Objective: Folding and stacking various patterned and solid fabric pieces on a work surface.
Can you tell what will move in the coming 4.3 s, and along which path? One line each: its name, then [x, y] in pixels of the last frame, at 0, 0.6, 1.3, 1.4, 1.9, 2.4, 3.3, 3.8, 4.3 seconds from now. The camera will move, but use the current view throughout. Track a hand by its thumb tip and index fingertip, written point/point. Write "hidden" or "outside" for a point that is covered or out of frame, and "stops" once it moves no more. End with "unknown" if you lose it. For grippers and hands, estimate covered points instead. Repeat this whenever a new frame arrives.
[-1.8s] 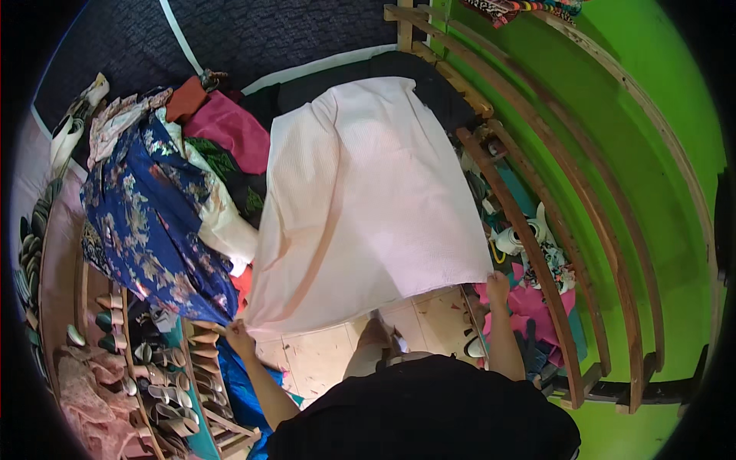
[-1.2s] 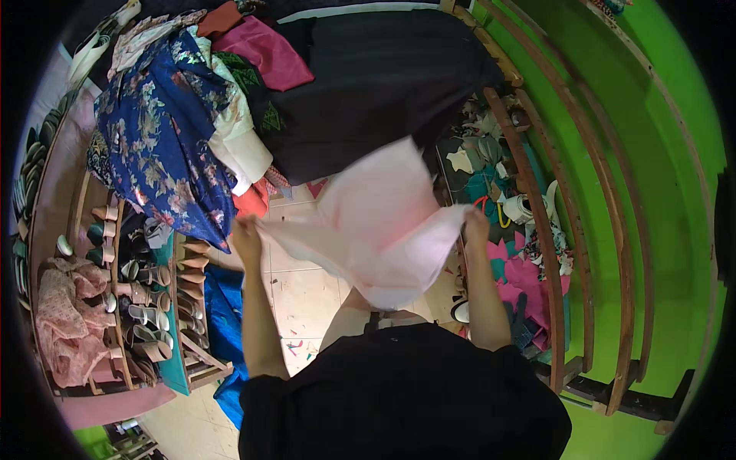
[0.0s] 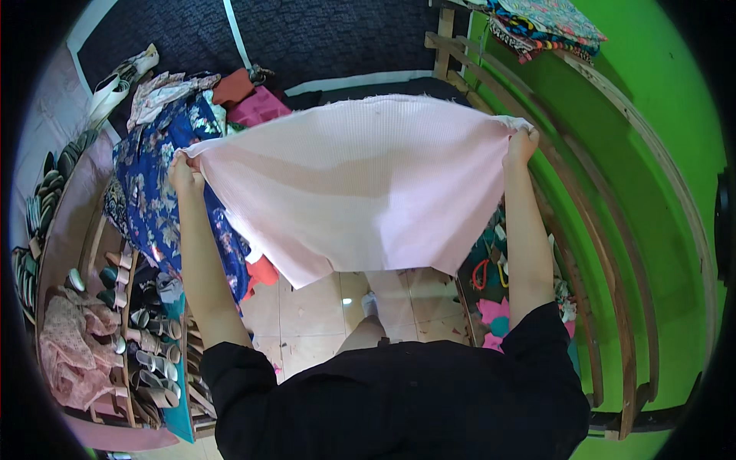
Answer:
pale pink ribbed fabric: [357, 190] [340, 121] [352, 133] [354, 142] [350, 148] [350, 158] [357, 165] [365, 168] [352, 173]
left hand: [177, 151]/[181, 149] [200, 67]/[201, 67] [255, 90]/[259, 92] [260, 98]/[260, 97] [245, 123]/[246, 125] [284, 247]/[275, 247] [223, 267]/[224, 268] [227, 267]/[226, 272] [214, 262]/[220, 260]
right hand: [523, 125]/[522, 124] [487, 47]/[487, 49] [448, 72]/[451, 74] [431, 77]/[439, 77] [454, 125]/[458, 119] [453, 210]/[468, 204] [461, 232]/[463, 238] [477, 240]/[486, 232] [441, 226]/[432, 239]

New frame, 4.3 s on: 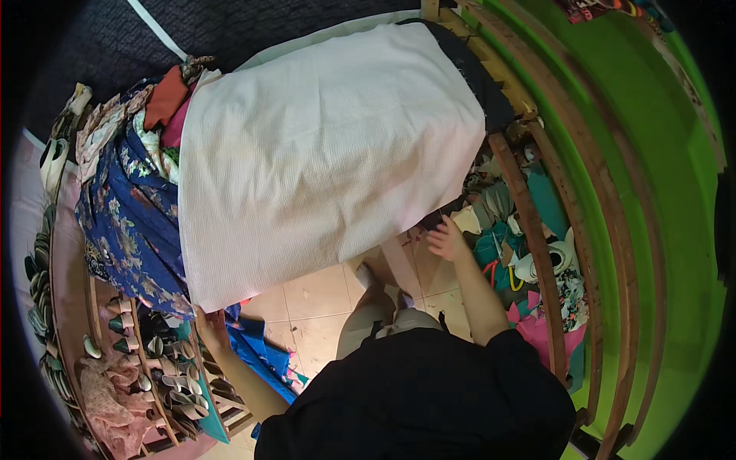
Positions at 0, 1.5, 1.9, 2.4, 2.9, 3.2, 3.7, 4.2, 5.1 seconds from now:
pale pink ribbed fabric: [328, 161] [360, 136] [324, 151] [313, 143] [326, 139] [337, 155] [275, 275] [285, 402] [294, 364]
left hand: [194, 309]/[200, 298] [370, 251]/[371, 236] [349, 251]/[325, 224] [353, 255]/[330, 228] [363, 250]/[364, 248] [365, 277]/[358, 283] [220, 375]/[221, 391] [205, 426]/[201, 429] [184, 312]/[184, 303]
right hand: [445, 215]/[435, 226] [474, 208]/[469, 196] [380, 223]/[365, 228] [349, 277]/[345, 214] [364, 267]/[385, 206] [394, 251]/[397, 243] [392, 308]/[392, 300] [435, 395]/[426, 375] [424, 330]/[409, 321]

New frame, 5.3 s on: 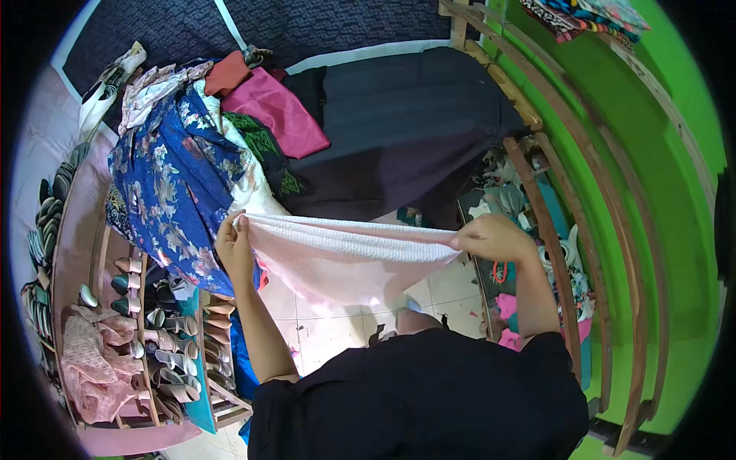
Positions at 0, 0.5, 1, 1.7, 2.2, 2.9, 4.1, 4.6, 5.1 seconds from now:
pale pink ribbed fabric: [348, 260] [378, 141] [373, 66] [378, 54] [384, 101] [388, 108] [389, 121] stops
left hand: [241, 216]/[243, 213] [244, 113]/[253, 119] outside/[274, 7] outside [334, 57]/[322, 50] [355, 130]/[350, 137] [320, 184]/[314, 192] [342, 95]/[332, 104] [335, 97]/[321, 108]
right hand: [462, 249]/[460, 245] [467, 80]/[468, 60] outside outside [409, 51]/[428, 28] [453, 125]/[457, 113] [464, 158]/[481, 146] [458, 135]/[470, 126] [449, 116]/[460, 112]

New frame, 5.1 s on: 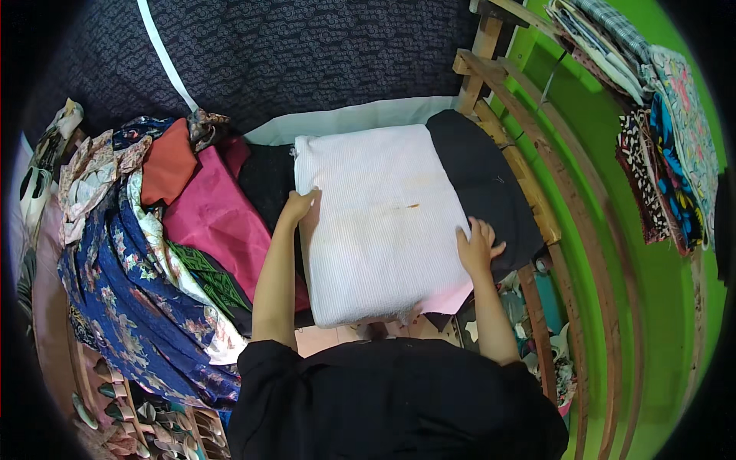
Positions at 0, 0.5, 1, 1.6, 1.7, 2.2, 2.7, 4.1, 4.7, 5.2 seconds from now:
pale pink ribbed fabric: [383, 227] [387, 227] [389, 217] [377, 98] [387, 57] [397, 221] [400, 251] [394, 239] [396, 137] [403, 230]
left hand: [314, 190]/[297, 198] [321, 208]/[319, 218] [285, 187]/[285, 196] [239, 17]/[245, 31] outside/[250, 10] [319, 285]/[321, 286] [314, 305]/[320, 305] [332, 195]/[304, 193] [289, 87]/[296, 87] [310, 280]/[316, 272]
right hand: [459, 231]/[472, 221] [450, 188]/[456, 188] [483, 161]/[488, 167] [512, 14]/[507, 14] [535, 17]/[527, 16] [497, 262]/[498, 261] [489, 281]/[489, 280] [439, 176]/[457, 176] [483, 86]/[482, 79] [494, 254]/[486, 242]

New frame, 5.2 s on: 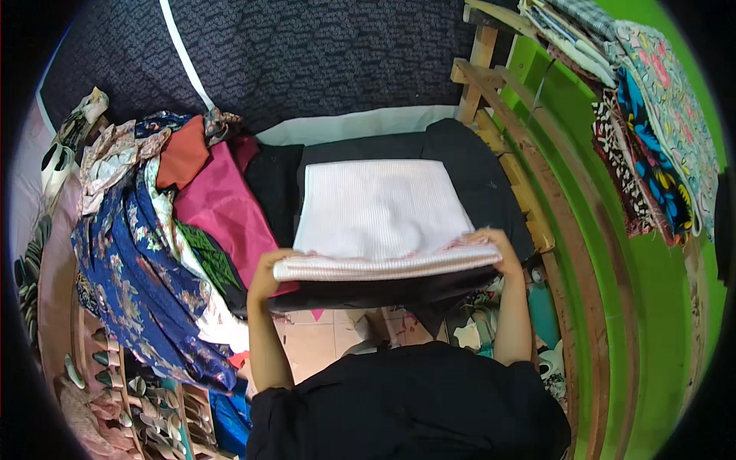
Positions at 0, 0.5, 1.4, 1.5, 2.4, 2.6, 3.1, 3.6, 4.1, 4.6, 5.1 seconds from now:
pale pink ribbed fabric: [383, 224] [389, 263] [387, 245] [386, 241] [379, 239] [382, 240] [353, 226] [344, 244] [406, 236] [402, 187] [394, 204]
left hand: [295, 266]/[301, 260] [281, 303]/[283, 297] [338, 226]/[327, 204] [384, 232]/[375, 205] [411, 249]/[395, 220] [396, 232]/[378, 207] [300, 204]/[344, 200] [320, 247]/[321, 230] [411, 215]/[406, 182] [409, 137]/[404, 140] [347, 224]/[326, 195]
right hand: [475, 253]/[467, 241] [500, 284]/[496, 281] [450, 214]/[455, 211] [458, 205]/[460, 205] [451, 248]/[465, 247] [465, 242]/[471, 250] [361, 234]/[357, 217] [363, 251]/[364, 228] [482, 237]/[455, 217] [418, 212]/[429, 198] [430, 230]/[434, 219]

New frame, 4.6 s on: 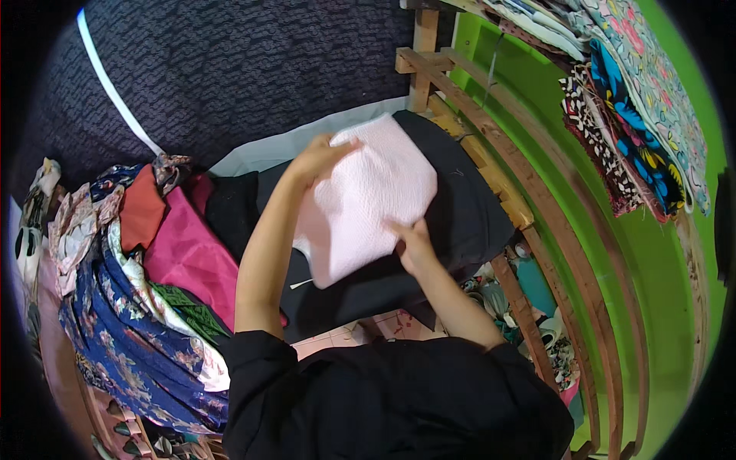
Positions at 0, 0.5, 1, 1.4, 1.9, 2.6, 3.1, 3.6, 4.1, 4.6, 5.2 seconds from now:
pale pink ribbed fabric: [366, 198] [361, 218] [368, 261] [365, 268] [429, 212] hidden [680, 85] hidden hidden hidden hidden
cream and pink floral fabric: [78, 230] [78, 230] [78, 230] [78, 230] [78, 230] [78, 230] [78, 230] [78, 230] [78, 230] [78, 230] [55, 261]
left hand: [363, 145]/[358, 147] [318, 250]/[289, 224] [333, 277]/[319, 272] [340, 278]/[317, 274] [349, 202]/[309, 152] unknown
right hand: [388, 221]/[396, 202] [404, 237]/[406, 224] [403, 249]/[409, 245] [392, 257]/[406, 249] [479, 248]/[518, 213] unknown

